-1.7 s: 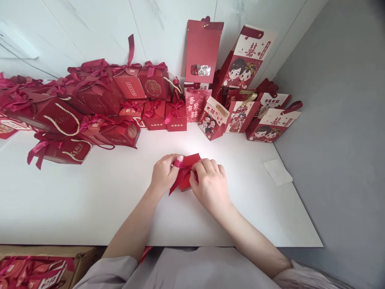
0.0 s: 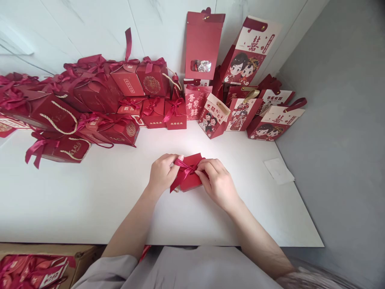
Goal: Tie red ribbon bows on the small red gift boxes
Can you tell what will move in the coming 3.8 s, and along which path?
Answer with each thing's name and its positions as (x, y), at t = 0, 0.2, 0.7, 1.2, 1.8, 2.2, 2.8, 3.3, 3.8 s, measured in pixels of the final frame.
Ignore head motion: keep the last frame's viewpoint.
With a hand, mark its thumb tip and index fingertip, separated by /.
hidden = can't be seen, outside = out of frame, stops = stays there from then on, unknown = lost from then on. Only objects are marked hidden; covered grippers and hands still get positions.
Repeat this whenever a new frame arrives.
left hand: (181, 157)/(183, 164) (181, 157)/(182, 164) (181, 156)/(184, 166) (182, 162)/(185, 157) (177, 157)/(185, 158) (178, 156)/(185, 157) (184, 161)/(188, 160) (182, 159)/(186, 162) (179, 172)/(185, 158)
right hand: (200, 170)/(198, 173) (201, 171)/(199, 175) (199, 173)/(198, 176) (206, 171)/(205, 167) (207, 180)/(206, 182) (202, 187)/(198, 195) (201, 175)/(200, 171) (207, 170)/(202, 163) (208, 169)/(204, 170)

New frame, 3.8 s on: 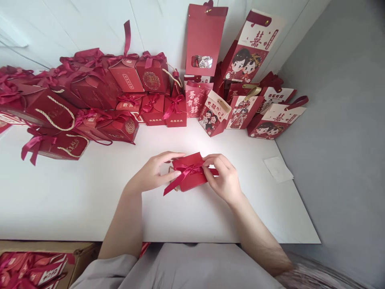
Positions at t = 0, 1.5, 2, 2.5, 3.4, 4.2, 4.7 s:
left hand: (179, 170)/(186, 156) (181, 171)/(185, 173) (183, 171)/(189, 173) (180, 176)/(188, 178) (180, 171)/(181, 170) (178, 158)/(184, 160) (179, 158)/(185, 160)
right hand: (208, 166)/(204, 168) (211, 165)/(204, 162) (205, 164)/(199, 149) (204, 164)/(198, 153) (205, 159)/(197, 157) (191, 177)/(194, 174) (198, 169)/(196, 172)

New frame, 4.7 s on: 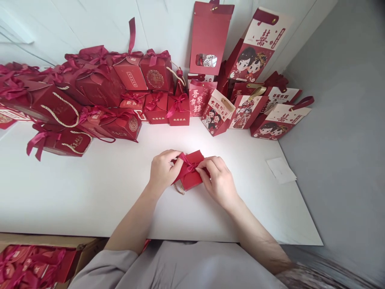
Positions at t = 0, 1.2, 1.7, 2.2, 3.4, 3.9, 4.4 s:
small red gift box with ribbon bow: (191, 170) (194, 169) (197, 169) (197, 170) (197, 172) stops
left hand: (181, 156)/(187, 158) (187, 155)/(191, 160) (188, 154)/(195, 156) (188, 156)/(195, 158) (188, 158)/(193, 162) (184, 161)/(192, 157) (187, 159)/(191, 162)
right hand: (200, 168)/(198, 171) (204, 167)/(203, 170) (212, 163)/(212, 168) (208, 170)/(210, 173) (207, 171)/(216, 179) (210, 174)/(222, 183) (209, 171)/(221, 180)

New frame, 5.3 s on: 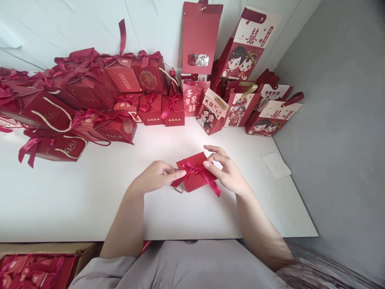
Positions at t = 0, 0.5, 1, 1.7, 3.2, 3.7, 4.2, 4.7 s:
small red gift box with ribbon bow: (195, 172) (198, 174) (200, 174) (199, 176) (202, 176) stops
left hand: (186, 173)/(177, 186) (189, 180)/(187, 187) (192, 182)/(187, 191) (192, 185)/(188, 193) (177, 161)/(171, 174) (195, 166)/(197, 159) (198, 173)/(197, 173) (198, 167)/(190, 175)
right hand: (204, 162)/(207, 169) (207, 164)/(209, 174) (207, 164)/(208, 174) (205, 167)/(212, 175) (212, 160)/(211, 160) (214, 166)/(214, 169) (212, 172)/(213, 175) (210, 168)/(213, 178)

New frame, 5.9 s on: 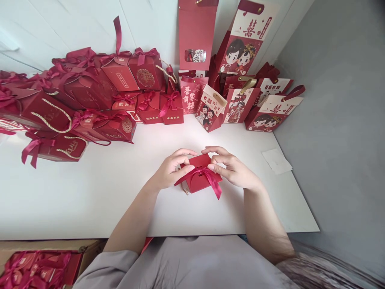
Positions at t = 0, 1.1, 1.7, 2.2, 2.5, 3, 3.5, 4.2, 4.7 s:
small red gift box with ribbon bow: (199, 173) (193, 169) (188, 165) (187, 166) stops
left hand: (193, 166)/(187, 173) (193, 168)/(180, 168) (181, 153)/(177, 164) (180, 149)/(183, 159) (182, 152)/(176, 164) (185, 160)/(183, 152) (183, 163)/(183, 161) (177, 161)/(174, 160) (172, 162)/(172, 159)
right hand: (210, 165)/(213, 175) (205, 157)/(201, 159) (203, 173)/(212, 182) (206, 173)/(214, 180) (208, 172)/(216, 179) (204, 168)/(210, 179) (203, 169)/(210, 177) (204, 168)/(211, 176) (206, 163)/(215, 174)

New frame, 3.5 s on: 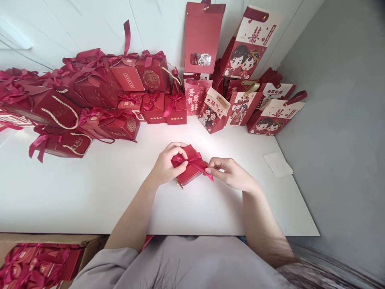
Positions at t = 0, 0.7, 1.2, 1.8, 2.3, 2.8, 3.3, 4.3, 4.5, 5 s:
left hand: (186, 162)/(186, 161) (180, 161)/(177, 159) (175, 161)/(175, 159) (178, 164)/(170, 164) (176, 166)/(174, 163) (177, 161)/(172, 163) (178, 165)/(183, 162) (172, 164)/(170, 164) (172, 165)/(170, 163) (172, 161)/(168, 163)

